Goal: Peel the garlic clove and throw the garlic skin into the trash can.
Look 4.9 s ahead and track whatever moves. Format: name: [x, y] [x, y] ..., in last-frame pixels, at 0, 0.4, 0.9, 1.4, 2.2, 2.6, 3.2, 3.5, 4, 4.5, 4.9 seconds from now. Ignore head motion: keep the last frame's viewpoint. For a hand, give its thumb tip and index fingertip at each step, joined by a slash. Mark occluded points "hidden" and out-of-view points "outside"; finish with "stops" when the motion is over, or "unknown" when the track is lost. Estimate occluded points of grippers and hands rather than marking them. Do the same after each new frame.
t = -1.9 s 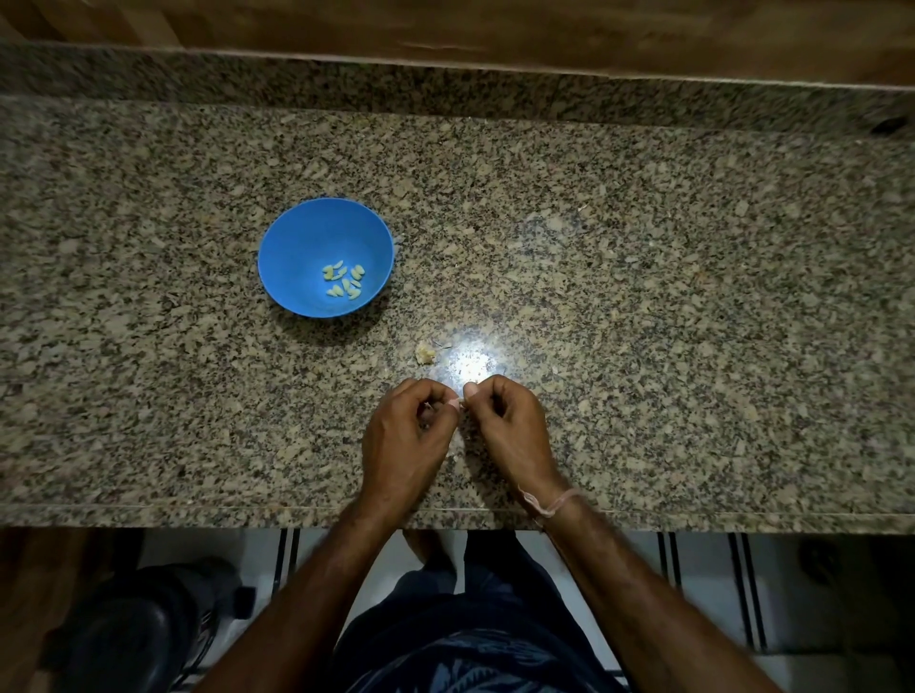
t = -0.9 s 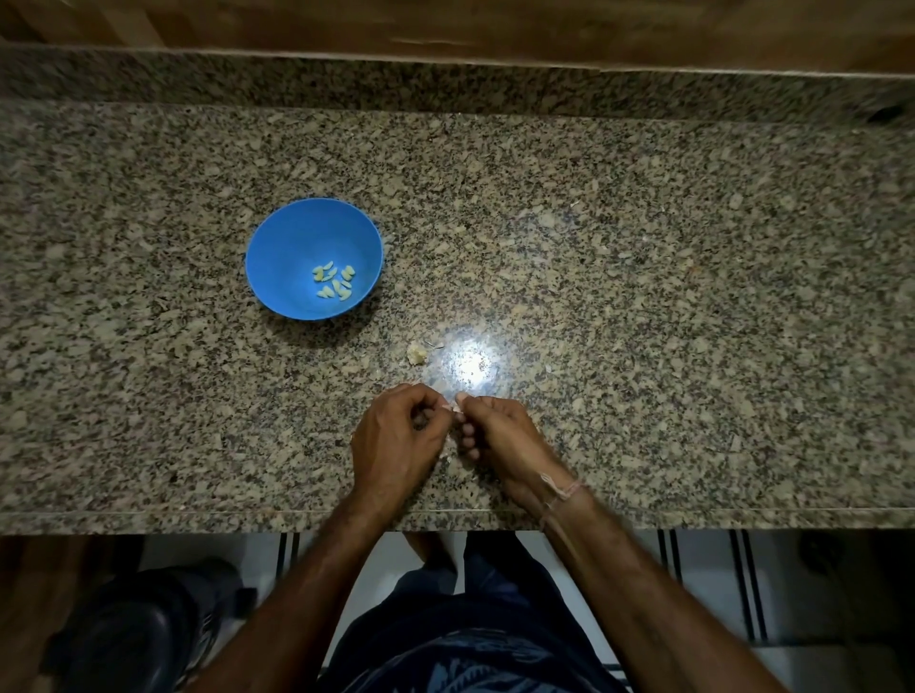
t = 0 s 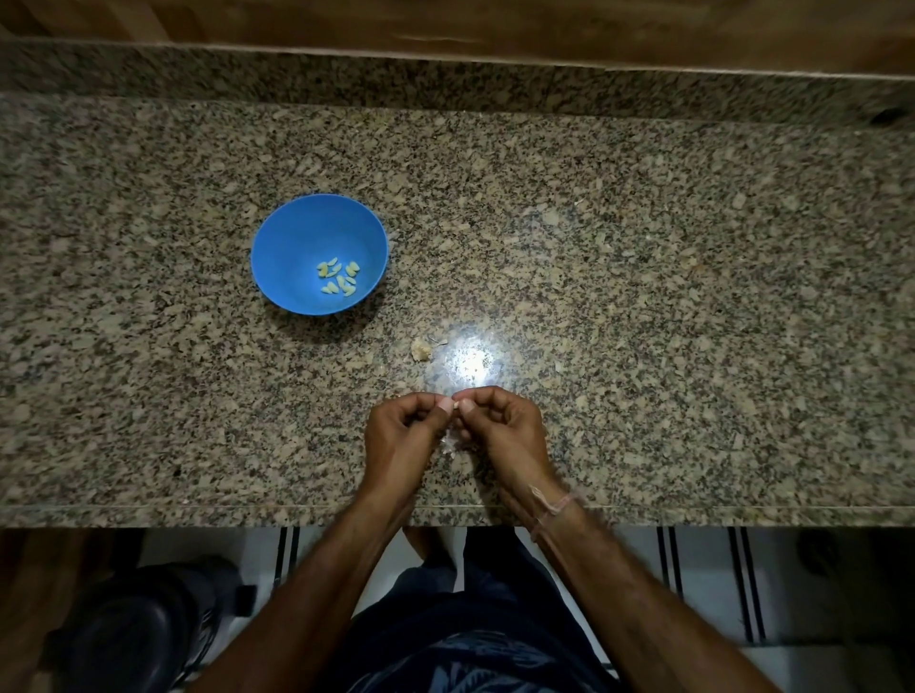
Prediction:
garlic clove: [455, 406] [455, 400] [455, 399] [462, 400] [462, 405] [457, 409] [456, 405] [454, 405] [464, 415] [474, 401] [476, 400]
left hand: [449, 403]/[458, 409] [447, 400]/[459, 405] [439, 384]/[445, 398] [451, 392]/[452, 394] [455, 402]/[467, 420] [446, 390]/[446, 407] [445, 400]/[448, 407] [445, 396]/[443, 406] [453, 398]/[463, 415] [468, 405]/[471, 398] [468, 394]/[472, 398]
right hand: [459, 405]/[455, 402] [461, 401]/[461, 396] [463, 402]/[460, 394] [466, 401]/[469, 390] [475, 399]/[470, 401] [458, 411]/[453, 414] [464, 405]/[459, 415] [469, 402]/[466, 417] [472, 406]/[468, 410] [479, 402]/[473, 412] [480, 398]/[478, 394]

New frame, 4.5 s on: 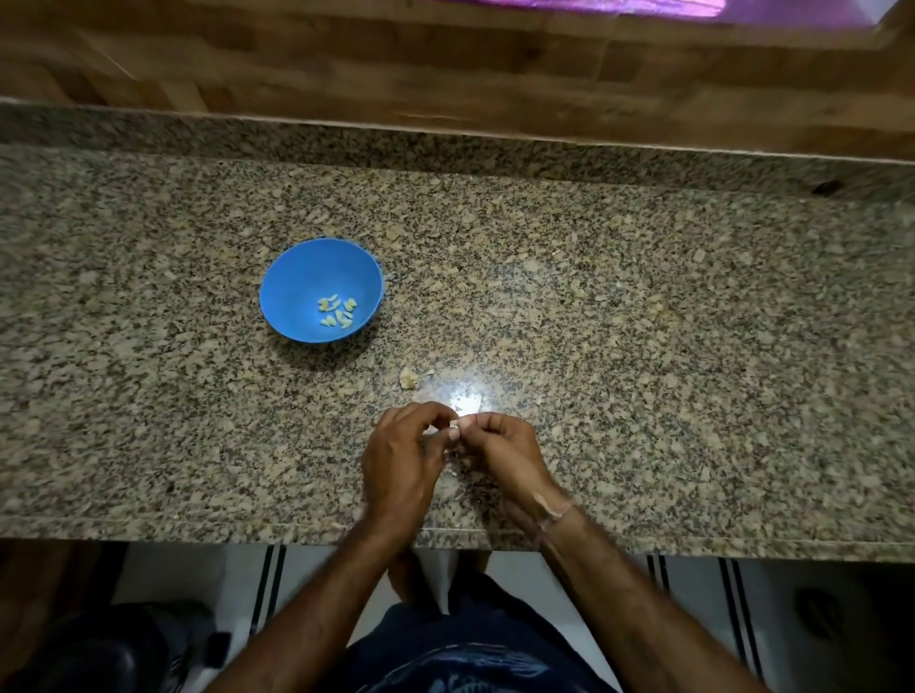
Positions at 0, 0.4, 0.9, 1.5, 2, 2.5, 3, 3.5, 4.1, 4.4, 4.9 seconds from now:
garlic skin scraps: hidden hidden hidden [445, 479] [445, 479] [451, 453] [457, 428] [401, 461] [395, 465] [391, 463] [346, 500]
left hand: [448, 428]/[452, 420] [449, 418]/[453, 422] [443, 426]/[440, 432] [433, 472]/[406, 453] [420, 480]/[404, 461] [464, 451]/[444, 413] [447, 422]/[457, 433] [400, 456]/[404, 463] [398, 458]/[401, 463] [393, 458]/[396, 464] [349, 490]/[350, 499]
right hand: [459, 426]/[453, 435] [460, 422]/[459, 418] [460, 427]/[450, 418] [542, 427]/[563, 380] [495, 456]/[516, 400] [501, 441]/[513, 391] [491, 491]/[509, 426] [472, 458]/[480, 403] [444, 471]/[432, 426] [432, 449]/[431, 451] [381, 468]/[381, 486]

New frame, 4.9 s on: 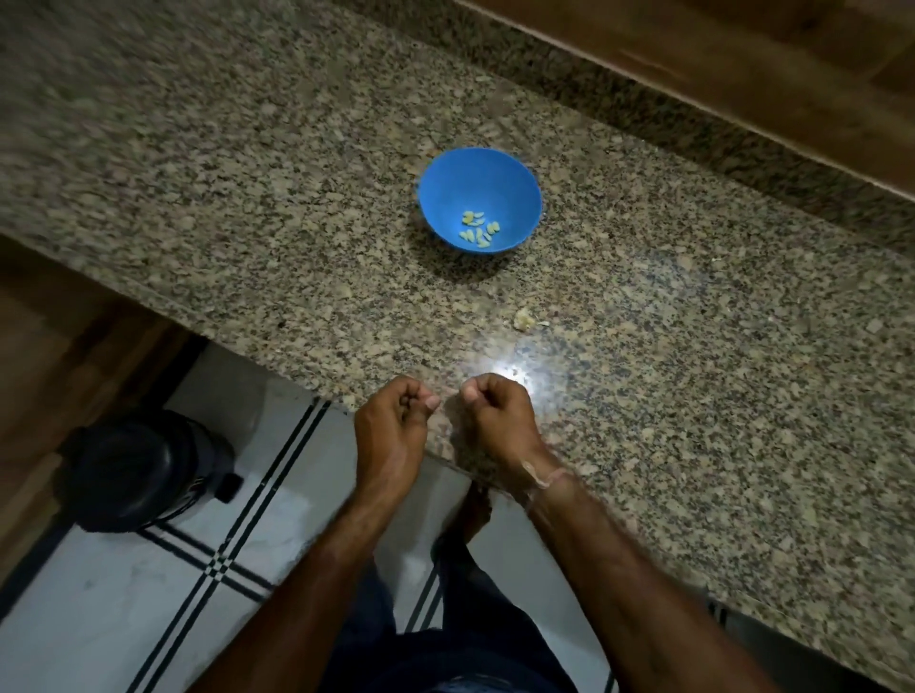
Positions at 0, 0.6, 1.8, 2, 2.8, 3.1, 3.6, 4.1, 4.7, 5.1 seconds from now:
garlic skin scraps: [425, 402] outside hidden hidden hidden hidden hidden hidden hidden hidden
left hand: [431, 394]/[431, 402] outside [102, 501]/[116, 497] [99, 489]/[124, 485] [66, 476]/[98, 466] [32, 485]/[57, 475] outside [197, 426]/[188, 382] [465, 354]/[476, 328] [470, 349]/[483, 350]
right hand: [465, 387]/[461, 403] [42, 544]/outside [129, 462]/[132, 467] [110, 472]/[109, 468] [73, 453]/[107, 465] [35, 467]/[67, 472] outside [236, 436]/[239, 413] [513, 372]/[561, 313] [512, 366]/[573, 305]

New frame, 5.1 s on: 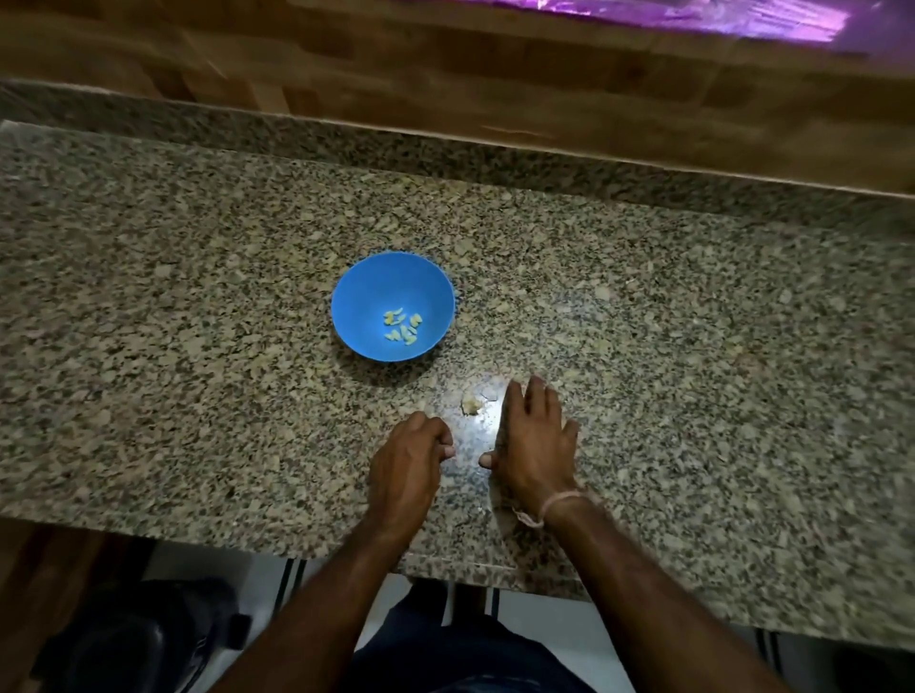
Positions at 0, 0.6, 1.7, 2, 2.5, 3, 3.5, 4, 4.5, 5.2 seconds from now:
garlic clove: [449, 444] [393, 317] hidden hidden hidden hidden hidden hidden hidden hidden
small garlic bulb piece: [472, 404] [472, 404] [478, 412] [484, 410] [485, 415] [485, 416] [488, 423] [464, 405] stops
garlic clove: hidden hidden hidden hidden hidden hidden hidden [515, 424] [513, 441] [512, 456]
left hand: [436, 452]/[448, 451] [389, 317]/[387, 306] [481, 415]/[478, 402] [485, 419]/[481, 405] [492, 412]/[479, 392] [484, 414]/[482, 406] [490, 420]/[489, 415] [472, 406]/[460, 397] [503, 432]/[508, 440] [510, 457]/[518, 466]
right hand: [482, 453]/[521, 375] [479, 448]/[520, 371] [489, 414]/[487, 404] [495, 415]/[492, 405] [494, 413]/[485, 405] [499, 422]/[497, 414] [500, 424]/[501, 426] [515, 425]/[515, 421] [518, 445]/[516, 435] [516, 450]/[509, 447]

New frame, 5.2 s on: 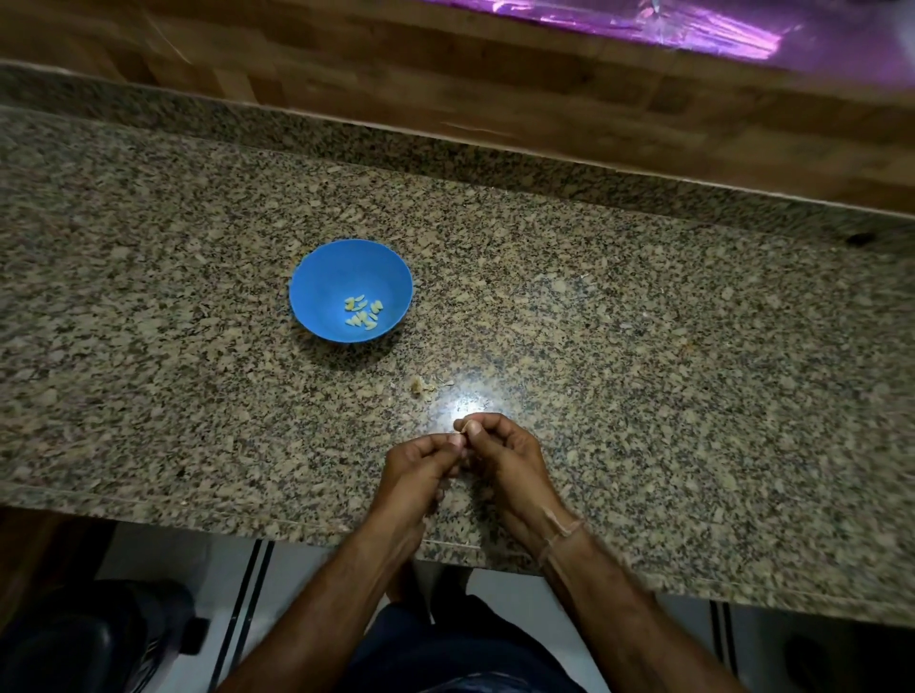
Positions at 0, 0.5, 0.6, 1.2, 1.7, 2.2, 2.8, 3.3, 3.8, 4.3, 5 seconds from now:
garlic clove: [463, 436] [451, 446] [449, 454] hidden hidden [461, 449] [461, 455] [457, 454] [454, 450] [457, 439] [445, 433]
left hand: [461, 437]/[469, 446] [447, 442]/[452, 447] [448, 447]/[450, 455] [435, 461]/[427, 449] [435, 460]/[429, 449] [458, 445]/[455, 447] [456, 443]/[452, 453] [445, 444]/[444, 459] [447, 446]/[453, 464] [448, 429]/[446, 443] [438, 424]/[452, 435]
right hand: [467, 430]/[460, 426] [455, 447]/[452, 446] [454, 454]/[456, 451] [474, 447]/[472, 458] [473, 444]/[469, 456] [468, 447]/[464, 451] [466, 444]/[467, 462] [462, 451]/[459, 469] [463, 447]/[460, 461] [462, 439]/[457, 453] [454, 426]/[452, 438]

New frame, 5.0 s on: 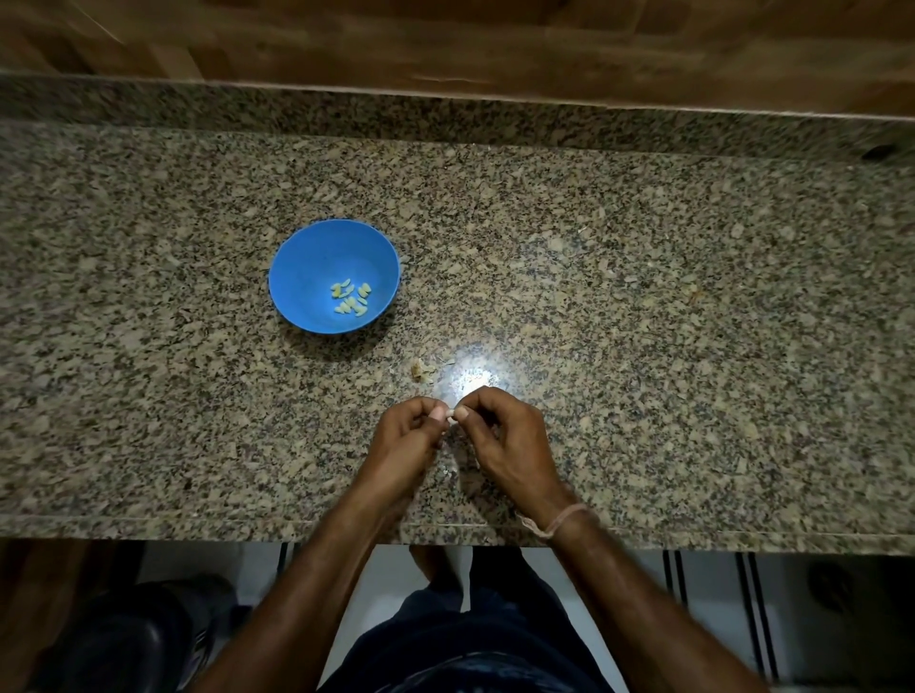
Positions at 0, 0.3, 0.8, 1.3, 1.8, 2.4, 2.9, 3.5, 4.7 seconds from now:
left hand: [443, 407]/[458, 417] [446, 403]/[452, 406] [451, 407]/[459, 422] [452, 402]/[456, 404] [458, 405]/[462, 409] [451, 414]/[458, 422] [443, 412]/[452, 416] [449, 411]/[461, 429] [413, 451]/[402, 429]
right hand: [459, 408]/[459, 420] [466, 402]/[465, 414] [465, 401]/[463, 412] [470, 401]/[470, 420] [471, 410]/[470, 414] [469, 412]/[468, 418] [472, 410]/[473, 417] [469, 410]/[464, 409] [495, 427]/[487, 408]

